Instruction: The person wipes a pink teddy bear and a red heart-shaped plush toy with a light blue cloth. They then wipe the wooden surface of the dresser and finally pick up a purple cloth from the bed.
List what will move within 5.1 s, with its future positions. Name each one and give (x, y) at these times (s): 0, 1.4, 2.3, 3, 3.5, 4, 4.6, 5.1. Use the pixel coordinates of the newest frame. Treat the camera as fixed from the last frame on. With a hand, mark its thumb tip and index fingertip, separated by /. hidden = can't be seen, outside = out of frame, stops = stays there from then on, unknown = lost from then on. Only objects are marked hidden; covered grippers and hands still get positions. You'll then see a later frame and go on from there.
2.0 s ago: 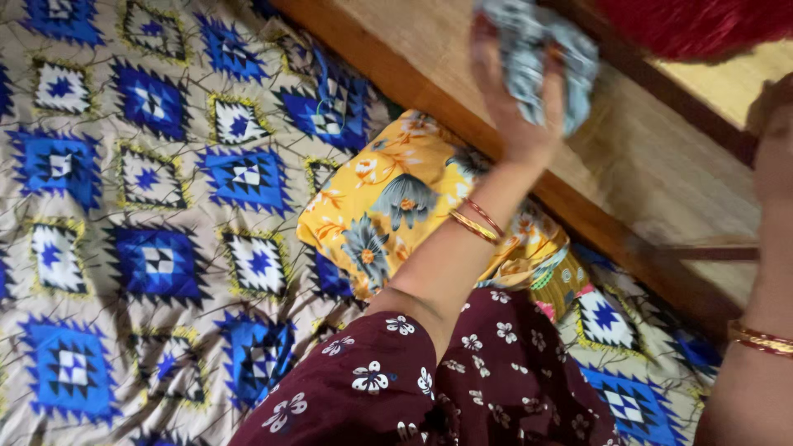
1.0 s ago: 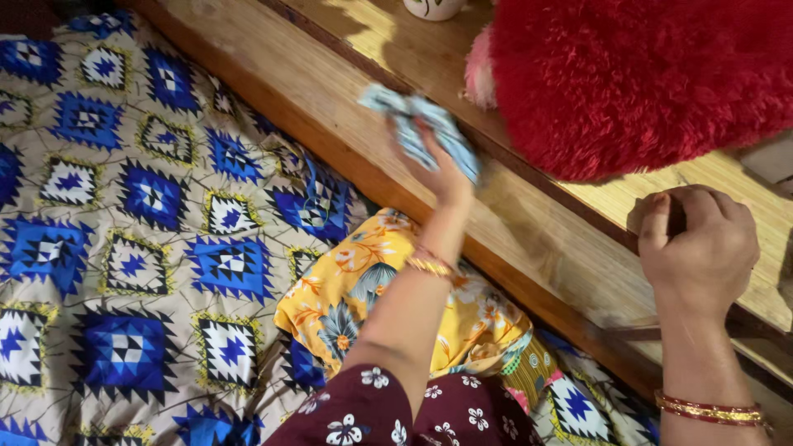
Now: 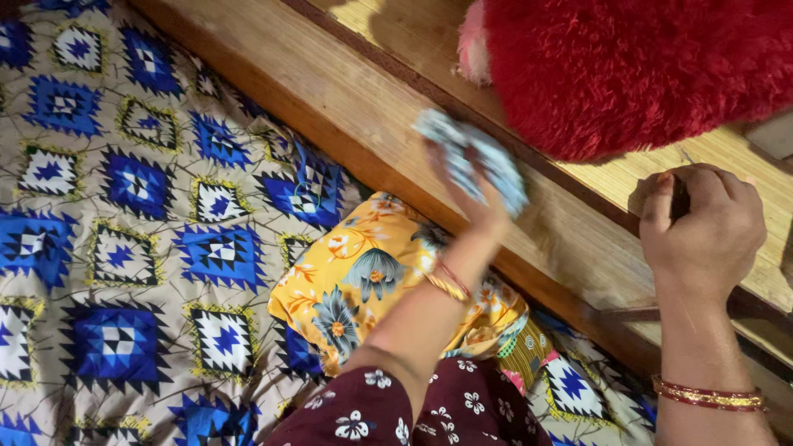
light blue cloth: (473, 159) (361, 126) (721, 254) (691, 172) (688, 258) (717, 264) (677, 252) (667, 205)
left hand: (493, 170)/(453, 152) (356, 125)/(342, 123) (605, 232)/(624, 198) (576, 218)/(577, 185) (589, 216)/(585, 182) (655, 166)/(696, 142) (653, 166)/(673, 161) (658, 166)/(674, 163)
right hand: (676, 195)/(679, 196) (652, 180)/(651, 188) (686, 285)/(729, 252) (672, 171)/(701, 154) (676, 271)/(696, 252) (688, 278)/(737, 239) (672, 254)/(693, 236) (677, 198)/(696, 187)

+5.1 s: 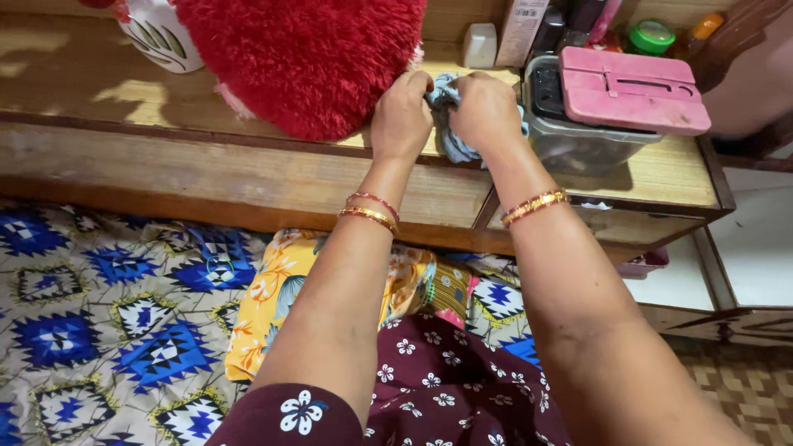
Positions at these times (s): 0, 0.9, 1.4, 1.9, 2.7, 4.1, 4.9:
light blue cloth: (451, 118) (449, 119) (517, 193) (688, 197) (673, 173) (698, 165) (693, 192)
pink plastic lid: (632, 90) (632, 90) (632, 90) (632, 90) (595, 83) (605, 87) (605, 87)
left hand: (418, 93)/(426, 85) (417, 91)/(423, 85) (409, 90)/(416, 84) (408, 91)/(417, 84) (410, 93)/(418, 87) (410, 91)/(418, 85) (468, 172)/(457, 100)
right hand: (453, 109)/(460, 94) (446, 116)/(452, 95) (523, 214)/(522, 184) (693, 196)/(709, 183) (674, 159)/(690, 105) (659, 181)/(697, 165) (686, 223)/(693, 185)

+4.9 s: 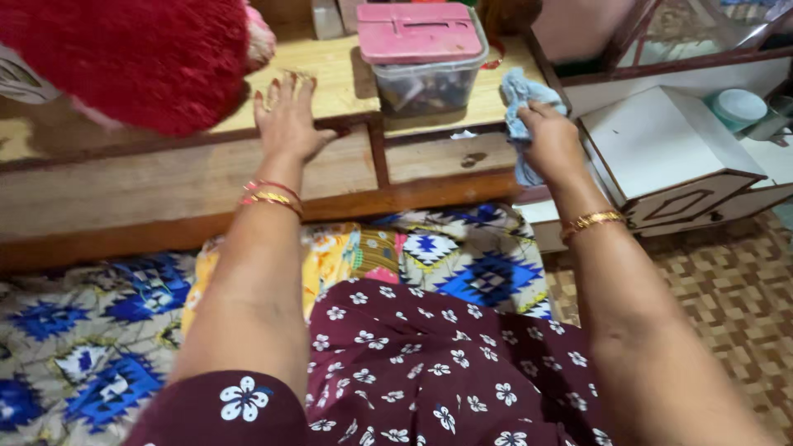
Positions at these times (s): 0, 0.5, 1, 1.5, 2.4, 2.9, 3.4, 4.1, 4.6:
light blue cloth: (525, 114) (522, 122) (544, 100) (525, 115) (539, 177) (503, 191) (480, 233) outside outside
left hand: (340, 135)/(312, 76) (321, 134)/(308, 73) (317, 147)/(305, 87) (313, 182)/(294, 114) (331, 187)/(322, 124) (368, 211)/(357, 197) outside outside unknown
right hand: (529, 141)/(523, 107) (527, 141)/(511, 119) (538, 122)/(534, 103) (527, 137)/(522, 127) (523, 189)/(508, 159) (490, 196)/(471, 164) (465, 238)/(453, 209) outside outside

